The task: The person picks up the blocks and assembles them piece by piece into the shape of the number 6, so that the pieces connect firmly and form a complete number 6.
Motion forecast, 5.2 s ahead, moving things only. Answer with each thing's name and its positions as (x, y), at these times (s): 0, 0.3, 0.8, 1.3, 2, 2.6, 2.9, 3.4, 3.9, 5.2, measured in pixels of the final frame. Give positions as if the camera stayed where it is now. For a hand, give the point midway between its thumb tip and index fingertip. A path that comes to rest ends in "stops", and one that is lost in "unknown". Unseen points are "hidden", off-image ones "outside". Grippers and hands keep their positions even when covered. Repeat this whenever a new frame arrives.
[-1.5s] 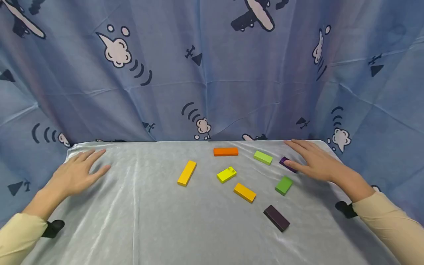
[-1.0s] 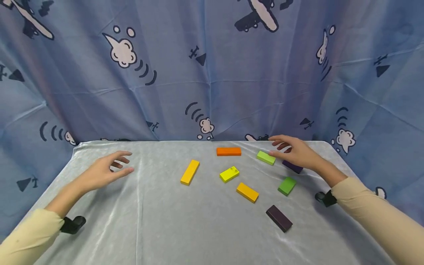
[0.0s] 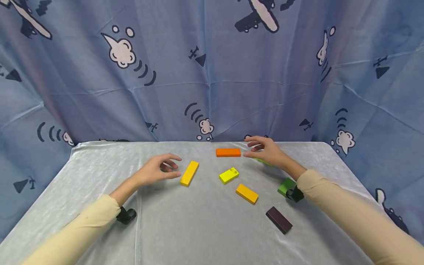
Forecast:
orange rectangular block: (229, 152) (229, 152) (229, 152) (229, 152) (228, 153) (228, 152) (225, 152) (218, 152) (212, 151) (207, 154)
left hand: (188, 167) (190, 170) (193, 172) (196, 174) stops
right hand: (252, 147) (248, 147) (246, 147) (241, 150) (238, 153) (237, 152) (235, 151) (228, 151) (223, 150) (218, 153)

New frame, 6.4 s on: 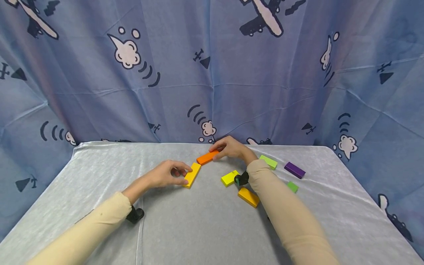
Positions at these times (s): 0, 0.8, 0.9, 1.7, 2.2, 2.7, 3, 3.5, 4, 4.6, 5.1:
right hand: (219, 155) (218, 155) (218, 155) (219, 155) (219, 155) (218, 155) (221, 153) (231, 144) (238, 148) (241, 157) (243, 165)

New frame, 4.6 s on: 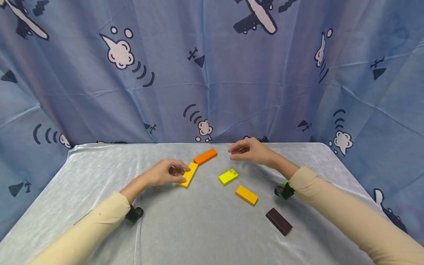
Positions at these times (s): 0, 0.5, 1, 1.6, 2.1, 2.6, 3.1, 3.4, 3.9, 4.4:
lemon-yellow block with a small mark: (229, 177) (229, 177) (229, 177) (228, 177) (228, 177) (228, 177) (230, 175) (229, 175) (224, 180) (216, 186)
right hand: (237, 155) (240, 164) (239, 170) (237, 174) (238, 175) (237, 176) (239, 175) (239, 175) (235, 181) (227, 186)

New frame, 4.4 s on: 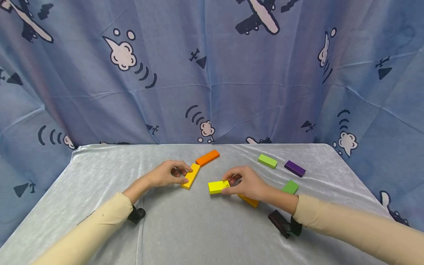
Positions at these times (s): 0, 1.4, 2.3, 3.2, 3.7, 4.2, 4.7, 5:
lemon-yellow block with a small mark: (219, 187) (202, 192) stops
right hand: (230, 187) (212, 192) (209, 191) (209, 191) (211, 191) (219, 186) (227, 184) (234, 182)

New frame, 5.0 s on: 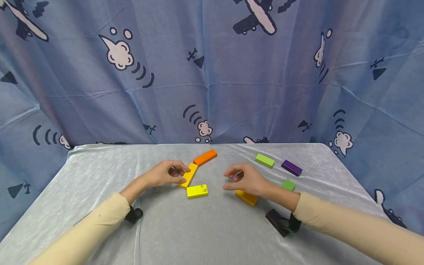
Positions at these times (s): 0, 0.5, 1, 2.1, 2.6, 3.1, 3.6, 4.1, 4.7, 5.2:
short amber-yellow block: (247, 197) (247, 197) (247, 197) (246, 194) (244, 193) (237, 191) (231, 189) (224, 189) (220, 189) (219, 191)
right hand: (232, 182) (240, 182) (249, 187) (256, 198) (255, 196) (248, 193) (241, 191) (235, 192) (232, 192) (230, 193)

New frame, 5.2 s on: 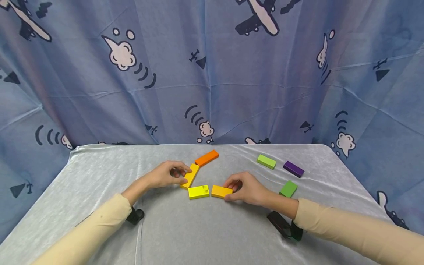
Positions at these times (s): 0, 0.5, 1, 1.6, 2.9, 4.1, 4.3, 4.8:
right hand: (231, 194) (230, 194) (230, 193) (229, 193) (229, 192) (249, 189) (255, 190) (266, 194)

